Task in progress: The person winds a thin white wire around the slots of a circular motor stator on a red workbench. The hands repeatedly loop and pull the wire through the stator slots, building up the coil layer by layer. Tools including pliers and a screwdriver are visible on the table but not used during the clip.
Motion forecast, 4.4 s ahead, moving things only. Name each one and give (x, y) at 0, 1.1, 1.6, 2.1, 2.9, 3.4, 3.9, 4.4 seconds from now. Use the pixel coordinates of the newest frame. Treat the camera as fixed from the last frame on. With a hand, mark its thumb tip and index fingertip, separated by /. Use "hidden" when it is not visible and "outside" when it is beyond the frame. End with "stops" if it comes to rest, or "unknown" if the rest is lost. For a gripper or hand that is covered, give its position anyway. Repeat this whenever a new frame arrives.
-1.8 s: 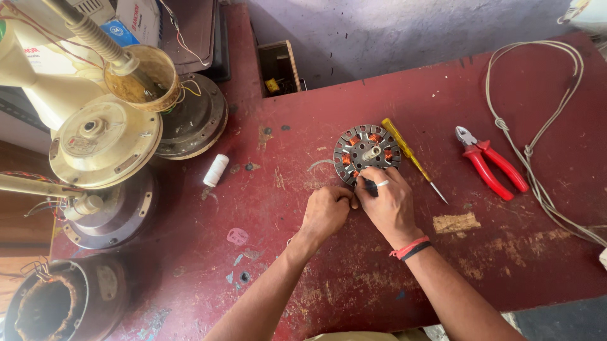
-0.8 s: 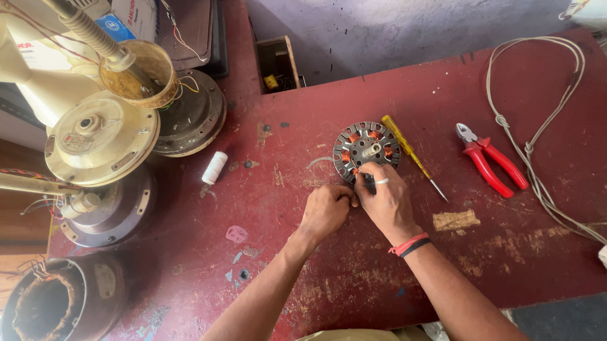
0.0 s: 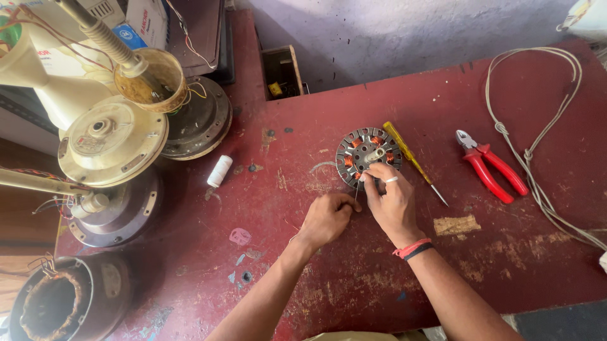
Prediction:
thin white thread: (357, 191) (314, 269) (356, 237) (373, 257) (347, 222) (359, 232) (360, 228) (359, 224)
left hand: (347, 209)/(357, 209) (189, 230)/(197, 209) (314, 241)/(329, 256) (273, 194)/(287, 197) (324, 232)/(330, 231) (363, 186)/(371, 196) (353, 194)/(358, 201) (338, 194)/(344, 202)
right hand: (365, 175)/(371, 166) (332, 279)/(328, 279) (345, 264)/(341, 266) (334, 290)/(327, 277) (354, 208)/(353, 198) (374, 183)/(370, 179) (367, 188)/(367, 185) (398, 172)/(396, 171)

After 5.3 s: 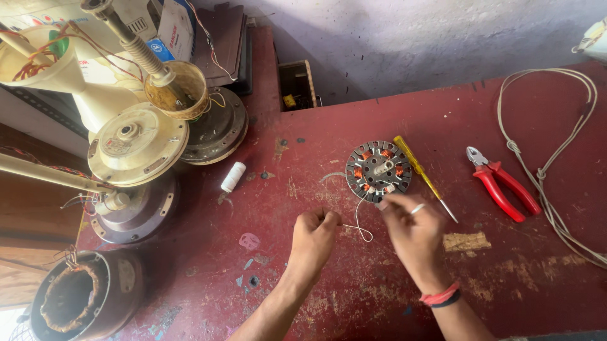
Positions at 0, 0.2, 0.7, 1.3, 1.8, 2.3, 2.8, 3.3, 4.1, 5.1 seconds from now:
left hand: (334, 215)/(343, 225) (331, 212)/(337, 224) (336, 203)/(340, 216) (342, 200)/(347, 214) (341, 202)/(349, 208) (341, 204)/(349, 210) (346, 200)/(354, 207) (347, 206)/(354, 215) (346, 205)/(352, 212) (354, 200)/(350, 203)
right hand: (385, 204)/(385, 197) (364, 223)/(361, 211) (367, 230)/(368, 225) (368, 230)/(369, 225) (368, 226)/(368, 217) (359, 207)/(363, 197) (362, 202)/(365, 192) (362, 203)/(366, 195) (372, 204)/(372, 191) (369, 177)/(382, 175)

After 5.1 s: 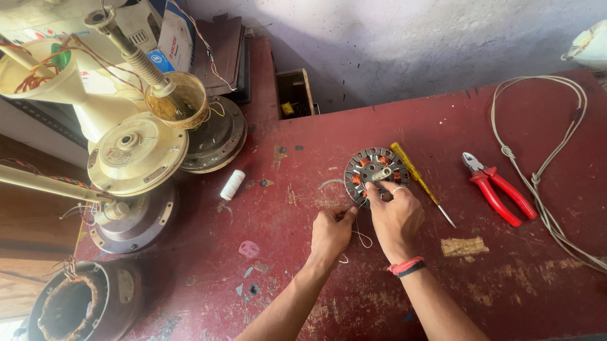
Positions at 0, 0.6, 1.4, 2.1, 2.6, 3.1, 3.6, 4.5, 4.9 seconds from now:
thin white thread: (361, 237) (361, 237) (360, 235) (338, 215) (324, 209) (320, 208) (318, 211) (319, 208) (319, 205)
left hand: (354, 208)/(350, 210) (353, 216)/(352, 214) (344, 234)/(347, 237) (334, 217)/(330, 213) (356, 222)/(355, 236) (344, 227)/(346, 241) (337, 233)/(343, 238) (323, 224)/(334, 241) (334, 229)/(336, 232)
right hand: (369, 185)/(381, 183) (371, 187)/(375, 187) (384, 195)/(381, 195) (356, 236)/(355, 238) (352, 246)/(350, 246) (359, 243)/(355, 237) (365, 218)/(356, 207) (357, 217)/(360, 217) (358, 218)/(360, 222)

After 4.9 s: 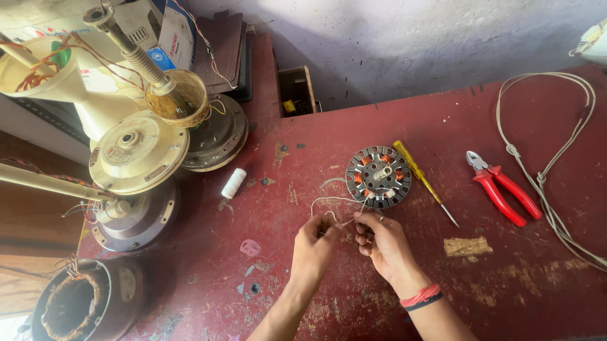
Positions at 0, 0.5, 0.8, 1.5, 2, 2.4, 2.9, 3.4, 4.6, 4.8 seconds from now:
thin white thread: (321, 204) (314, 199) (313, 200) (325, 213) (347, 251) (345, 245) (347, 244) (350, 244) (338, 253) (343, 247)
left hand: (336, 228)/(338, 231) (345, 231)/(345, 226) (341, 232)/(341, 230) (351, 265)/(353, 264) (312, 297)/(320, 304) (348, 228)/(355, 235) (340, 254)/(349, 257) (332, 271)/(344, 263) (359, 213)/(358, 206) (354, 214)/(358, 207)
right hand: (360, 217)/(362, 221) (365, 217)/(365, 223) (366, 217)/(366, 224) (365, 224)/(365, 230) (354, 239)/(350, 244) (326, 299)/(328, 302) (343, 290)/(332, 289) (363, 225)/(359, 223) (351, 237)/(351, 232) (358, 228)/(360, 224)

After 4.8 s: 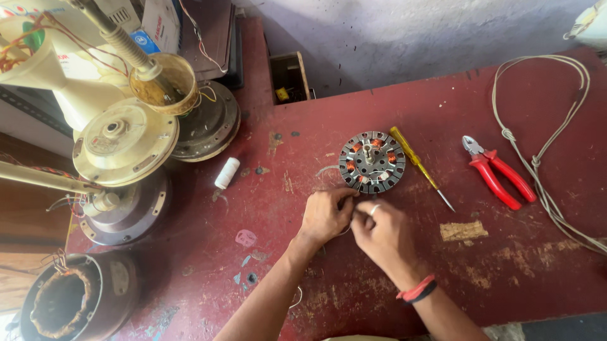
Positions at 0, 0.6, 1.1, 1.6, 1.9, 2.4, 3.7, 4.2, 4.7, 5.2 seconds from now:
thin white thread: (341, 233) (300, 296) (301, 297) (301, 295) (302, 293) (301, 293) (298, 295) (297, 292) (297, 294) (295, 286)
right hand: (356, 213)/(358, 210) (368, 186)/(375, 181) (370, 187)/(375, 175) (369, 184)/(372, 174) (366, 183)/(369, 174) (369, 181)/(370, 172) (365, 182)/(370, 176) (364, 179)/(368, 174) (363, 180)/(368, 174) (363, 175)/(367, 170)

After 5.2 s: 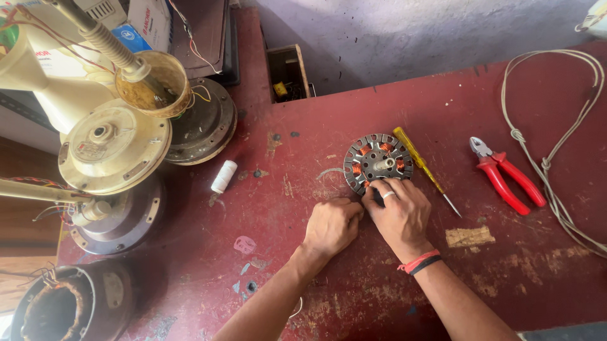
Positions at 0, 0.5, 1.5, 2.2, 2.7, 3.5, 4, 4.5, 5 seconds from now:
thin white thread: (300, 307) (360, 226) (351, 266) (421, 238) (328, 216) (317, 214) (305, 222) (308, 217) (349, 205)
circular motor stator with copper coils: (377, 165) (380, 174) stops
left hand: (357, 216)/(357, 214) (349, 249)/(347, 247) (321, 257)/(330, 247) (329, 249)/(333, 255) (394, 273)/(399, 251) (379, 249)/(380, 247) (369, 240)/(369, 251) (363, 219)/(365, 227) (330, 207)/(334, 214)
right hand: (370, 190)/(375, 185) (393, 197)/(391, 192) (332, 332)/(333, 325) outside/(602, 228) (403, 254)/(392, 252) (395, 235)/(385, 229) (392, 223)/(389, 217) (376, 218)/(371, 217) (410, 192)/(408, 190)

